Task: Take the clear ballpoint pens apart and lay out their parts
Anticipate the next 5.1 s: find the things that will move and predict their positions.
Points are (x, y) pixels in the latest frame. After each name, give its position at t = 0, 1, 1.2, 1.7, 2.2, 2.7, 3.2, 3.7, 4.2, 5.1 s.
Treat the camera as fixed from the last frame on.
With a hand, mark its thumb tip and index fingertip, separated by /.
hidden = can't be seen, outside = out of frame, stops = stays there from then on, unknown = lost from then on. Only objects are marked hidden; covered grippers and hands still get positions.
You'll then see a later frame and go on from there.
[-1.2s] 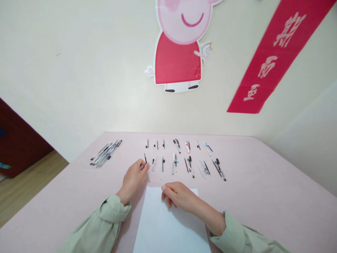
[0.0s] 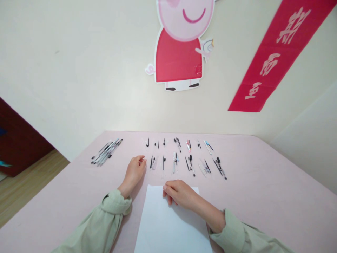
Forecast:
clear pen with black grip and end plug: hidden hidden hidden hidden hidden (119, 151) (183, 166) (177, 186) (176, 180) (171, 183)
clear pen cap with black clip: hidden hidden hidden hidden hidden (122, 145) (189, 154) (171, 169) (153, 158) (141, 161)
small pen tip cone: hidden hidden hidden hidden hidden hidden hidden hidden (169, 168) (163, 175)
left hand: (145, 159)/(145, 157) (154, 165)/(156, 158) (156, 167)/(160, 162) (155, 166)/(158, 161) (117, 153)/(115, 152) (120, 154)/(118, 157) (180, 174)/(176, 181) (170, 165)/(179, 167) (151, 152)/(155, 152) (144, 160)/(142, 155)
right hand: (166, 188)/(165, 198) (166, 189)/(164, 198) (166, 189)/(165, 198) (166, 189)/(165, 198) (166, 189)/(165, 199) (166, 189)/(165, 199) (183, 159)/(178, 159) (168, 171)/(168, 177) (169, 173)/(168, 177) (165, 181)/(163, 184)

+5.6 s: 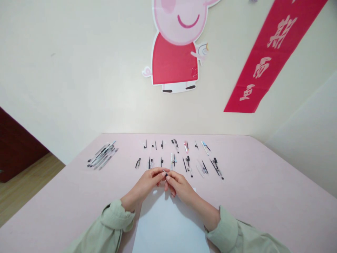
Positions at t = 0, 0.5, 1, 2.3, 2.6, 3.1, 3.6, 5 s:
small pen tip cone: (165, 173) (159, 168) (158, 165) hidden (135, 160) stops
thin pen refill: hidden hidden hidden (160, 166) (158, 168) (157, 167) (159, 168) (130, 163)
left hand: (167, 173)/(170, 173) (161, 166)/(163, 167) (161, 165)/(163, 164) (143, 155)/(146, 153) (135, 160)/(137, 158) (133, 161)/(136, 158) (162, 167)/(166, 167) (130, 168)/(130, 165)

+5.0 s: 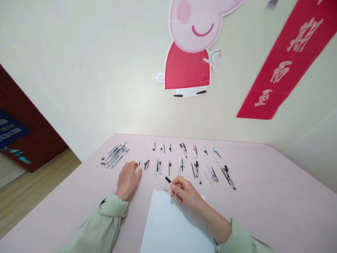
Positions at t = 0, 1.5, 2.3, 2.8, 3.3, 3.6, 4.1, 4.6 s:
clear pen with black grip and end plug: (174, 187) (144, 173) (140, 170) stops
clear ballpoint pen barrel: hidden hidden hidden hidden hidden (146, 161) (176, 177) (177, 180)
left hand: (140, 168)/(139, 166) (144, 162)/(147, 162) (142, 168)/(143, 164) (138, 164)/(140, 161) (119, 161)/(118, 162) (145, 162)/(145, 163) (167, 178)/(166, 177) (165, 176)/(167, 176)
right hand: (170, 184)/(173, 188) (171, 183)/(168, 188) (171, 185)/(168, 189) (170, 186)/(168, 189) (170, 185)/(168, 189) (175, 178)/(172, 179) (191, 176)/(188, 176) (188, 177)/(183, 185)

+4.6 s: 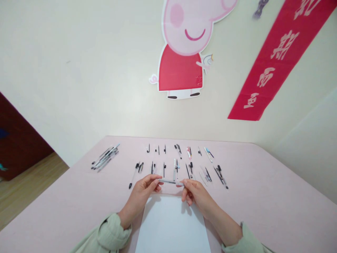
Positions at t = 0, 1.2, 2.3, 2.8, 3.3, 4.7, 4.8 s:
left hand: (159, 179)/(161, 178) (158, 180)/(154, 195) (157, 179)/(152, 197) (158, 181)/(157, 192) (158, 181)/(154, 198) (160, 170)/(163, 172) (161, 167)/(161, 173)
right hand: (183, 179)/(177, 187) (181, 181)/(177, 183) (178, 186)/(173, 184) (179, 184)/(173, 184) (178, 186)/(173, 186) (175, 187)/(170, 186) (173, 188)/(170, 186)

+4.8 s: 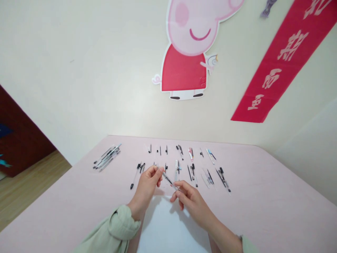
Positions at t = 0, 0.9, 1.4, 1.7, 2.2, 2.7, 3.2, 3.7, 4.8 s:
clear ballpoint pen barrel: (171, 183) (176, 183) (182, 184) (183, 185) (183, 184) (185, 182) (187, 181) (184, 183) (185, 184)
black ink refill: hidden (172, 179) (173, 178) (173, 178) (173, 177) (167, 172) (163, 169) (172, 179) (173, 193)
left hand: (164, 168)/(164, 175) (169, 172)/(171, 170) (169, 172)/(171, 172) (170, 174)/(173, 173) (168, 171)/(171, 172) (159, 164)/(160, 167) (154, 163)/(156, 165) (164, 170)/(166, 172) (175, 182)/(173, 185)
right hand: (175, 190)/(172, 188) (180, 187)/(177, 190) (185, 181)/(185, 186) (186, 180)/(179, 189) (186, 180)/(180, 186) (186, 182)/(181, 180) (188, 182)/(184, 178) (182, 182)/(183, 187) (190, 178)/(180, 181)

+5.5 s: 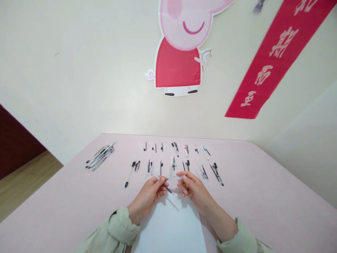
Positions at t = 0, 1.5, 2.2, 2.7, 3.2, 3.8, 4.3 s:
clear ballpoint pen barrel: (179, 178) (243, 199) (242, 195) stops
black ink refill: (167, 188) (225, 215) (223, 214) (222, 212) (214, 210) (210, 191) (198, 182)
left hand: (167, 178)/(167, 181) (231, 204)/(228, 204) (229, 202)/(227, 207) (227, 199)/(226, 200) (219, 196)/(218, 201) (208, 181)/(211, 185) (181, 170)/(185, 172)
right hand: (183, 176)/(178, 176) (241, 206)/(230, 198) (230, 209)/(227, 209) (232, 209)/(229, 209) (226, 207)/(220, 205) (218, 197)/(214, 198) (206, 189)/(203, 195)

